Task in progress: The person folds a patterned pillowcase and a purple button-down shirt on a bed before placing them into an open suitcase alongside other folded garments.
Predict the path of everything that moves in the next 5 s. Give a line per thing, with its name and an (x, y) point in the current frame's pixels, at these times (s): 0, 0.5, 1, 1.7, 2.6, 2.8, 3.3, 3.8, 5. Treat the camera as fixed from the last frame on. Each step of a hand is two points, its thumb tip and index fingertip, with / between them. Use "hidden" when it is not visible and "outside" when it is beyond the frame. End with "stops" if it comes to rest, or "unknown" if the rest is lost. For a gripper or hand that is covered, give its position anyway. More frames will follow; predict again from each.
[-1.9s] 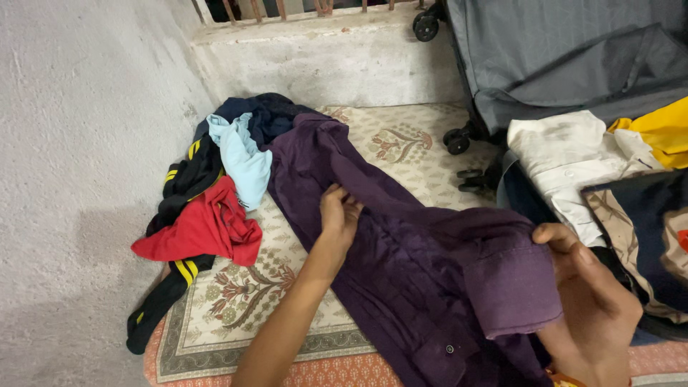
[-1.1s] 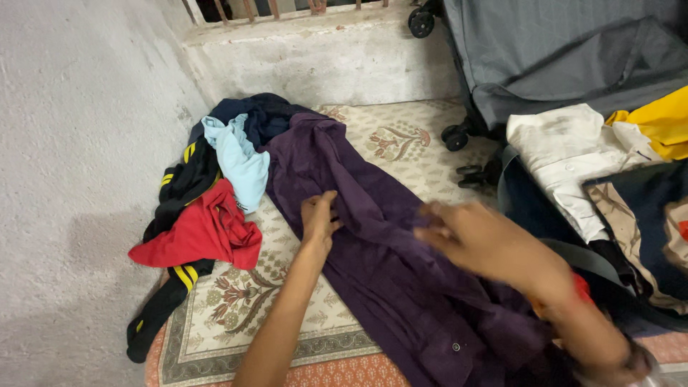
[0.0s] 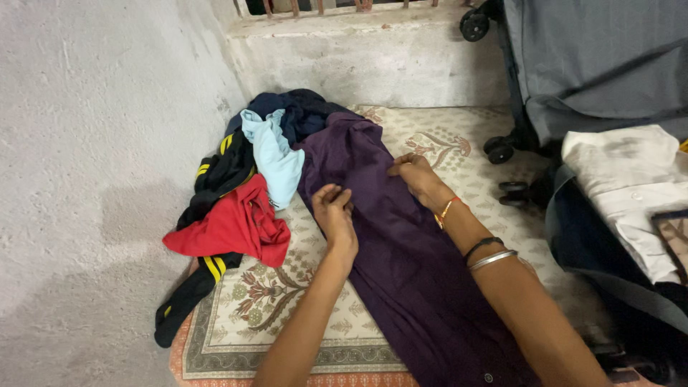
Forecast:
purple button-down shirt: (411, 258) (407, 253) (414, 253) (442, 276) (441, 274) stops
left hand: (348, 192)/(333, 186) (350, 189)/(339, 177) (366, 195)/(344, 178) (422, 222)/(420, 214) (494, 359)/(507, 348) (503, 372)/(511, 355) outside/(528, 384) outside/(522, 386) outside
right hand: (389, 170)/(391, 164) (374, 161)/(382, 147) (382, 165)/(394, 146) (445, 236)/(439, 225) outside/(527, 384) (540, 369)/(554, 370) (518, 338)/(511, 298) (517, 356)/(511, 300) (532, 340)/(533, 286)

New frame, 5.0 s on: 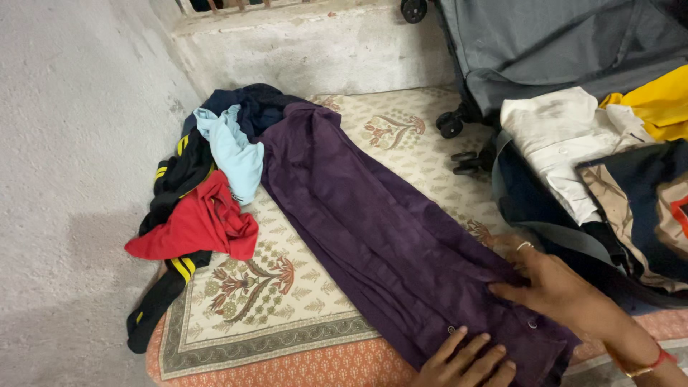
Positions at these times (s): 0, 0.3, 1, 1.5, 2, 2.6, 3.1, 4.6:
purple button-down shirt: (400, 241) (401, 240) (402, 251) (361, 218) (359, 217) (362, 220) (356, 217) (358, 213)
left hand: (505, 386)/(506, 365) (500, 381)/(504, 363) (460, 344)/(480, 337) (329, 208)/(322, 205) (328, 211)/(313, 190) (327, 209)/(317, 186) (312, 210)/(298, 182) (396, 296)/(396, 274)
right hand: (487, 288)/(486, 241) (491, 293)/(472, 255) (520, 248)/(496, 249) (396, 211)/(405, 191) (366, 199)/(370, 194) (350, 216)/(354, 205) (354, 197)/(357, 192) (450, 262)/(413, 243)

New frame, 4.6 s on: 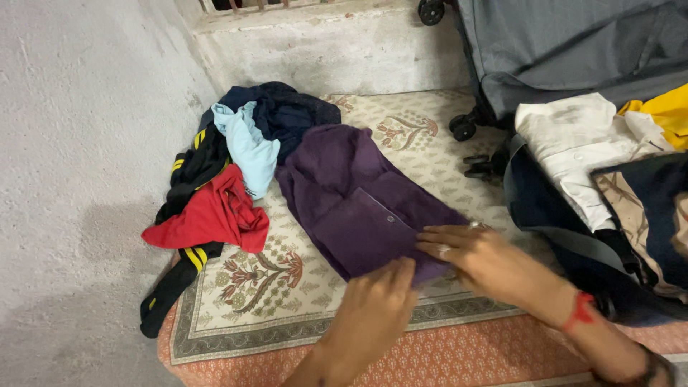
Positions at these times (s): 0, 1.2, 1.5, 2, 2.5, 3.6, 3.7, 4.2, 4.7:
purple button-down shirt: (368, 210) (390, 243) (385, 244) (383, 246) (392, 235) (415, 281) (418, 280) (421, 282) (428, 285)
left hand: (404, 293)/(404, 272) (305, 167)/(300, 165) (297, 176)/(284, 180) (303, 218)/(304, 205) (324, 213)/(311, 196) outside/(422, 338) (403, 380)/(413, 331) (393, 357)/(389, 337) (390, 356)/(395, 329)
right hand: (458, 262)/(422, 241) (365, 156)/(363, 145) (356, 155)/(365, 148) (357, 165)/(364, 152) (393, 165)/(384, 153) (457, 309)/(455, 268) (445, 330)/(438, 272) (476, 329)/(451, 300) (487, 354)/(462, 327)

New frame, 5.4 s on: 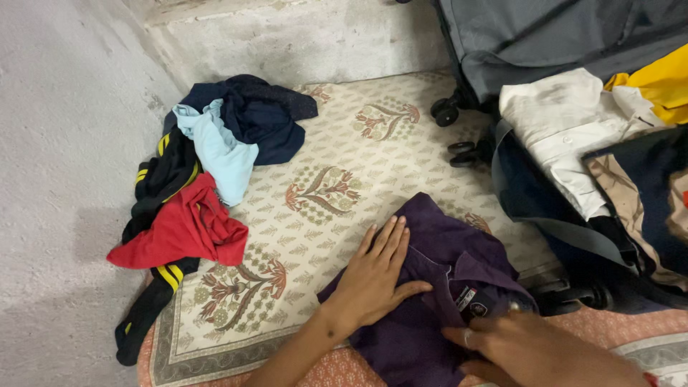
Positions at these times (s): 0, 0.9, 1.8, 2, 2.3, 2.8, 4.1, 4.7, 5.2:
purple button-down shirt: (421, 288) (428, 289) (447, 283) (494, 273) outside outside outside outside outside
left hand: (430, 289)/(403, 228) (367, 302)/(324, 255) (378, 304)/(343, 249) (413, 297)/(367, 234) (594, 269)/(540, 200) outside outside/(658, 60) outside outside
right hand: (469, 367)/(452, 333) (445, 263)/(471, 211) (479, 275)/(499, 251) (550, 281)/(580, 258) outside outside outside outside outside

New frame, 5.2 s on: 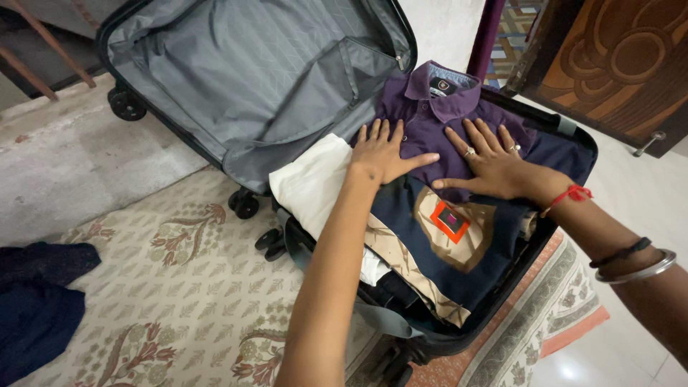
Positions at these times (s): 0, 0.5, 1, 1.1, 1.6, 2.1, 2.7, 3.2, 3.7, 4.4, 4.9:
light blue printed T-shirt: outside outside outside outside outside outside outside (161, 373) outside outside outside
left hand: (436, 160)/(397, 118) (409, 195)/(356, 147) (385, 205)/(337, 170) (377, 203)/(337, 169) (347, 220)/(329, 201) (139, 361)/(83, 335) outside outside outside outside outside
right hand: (441, 189)/(449, 129) (447, 185)/(452, 127) (405, 245)/(393, 166) (388, 273)/(369, 195) (384, 283)/(369, 202) outside/(161, 372) outside/(109, 380) (143, 367)/(157, 338) outside outside outside/(115, 367)

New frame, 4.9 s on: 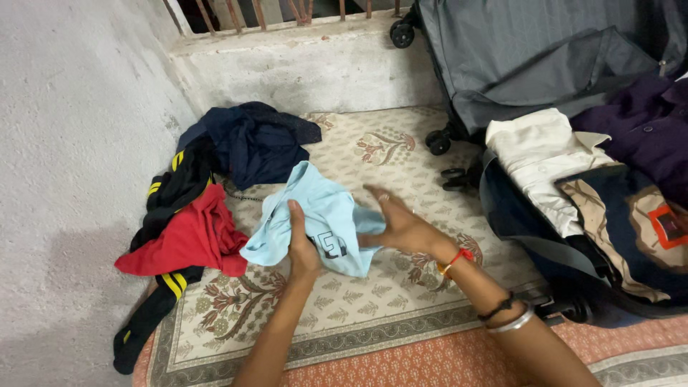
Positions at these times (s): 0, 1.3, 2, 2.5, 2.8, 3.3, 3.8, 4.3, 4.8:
light blue printed T-shirt: (317, 220) (388, 221) (386, 224) (382, 227) (377, 230) (378, 234) (388, 236) (384, 246) (372, 258)
left hand: (291, 205)/(308, 190) (323, 207)/(337, 196) (329, 216)/(327, 210) (316, 213)/(318, 203) (294, 205)/(289, 199) (324, 216)/(316, 182) (353, 237)/(357, 207) (325, 251)/(335, 257) (301, 198)/(290, 206)
right hand: (358, 244)/(368, 185) (368, 231)/(391, 204) (388, 214)/(400, 194) (388, 219)/(388, 204) (379, 270)/(380, 258) (363, 282)/(353, 264) (375, 243)/(375, 227) (393, 319)/(372, 309) (381, 258)/(388, 230)

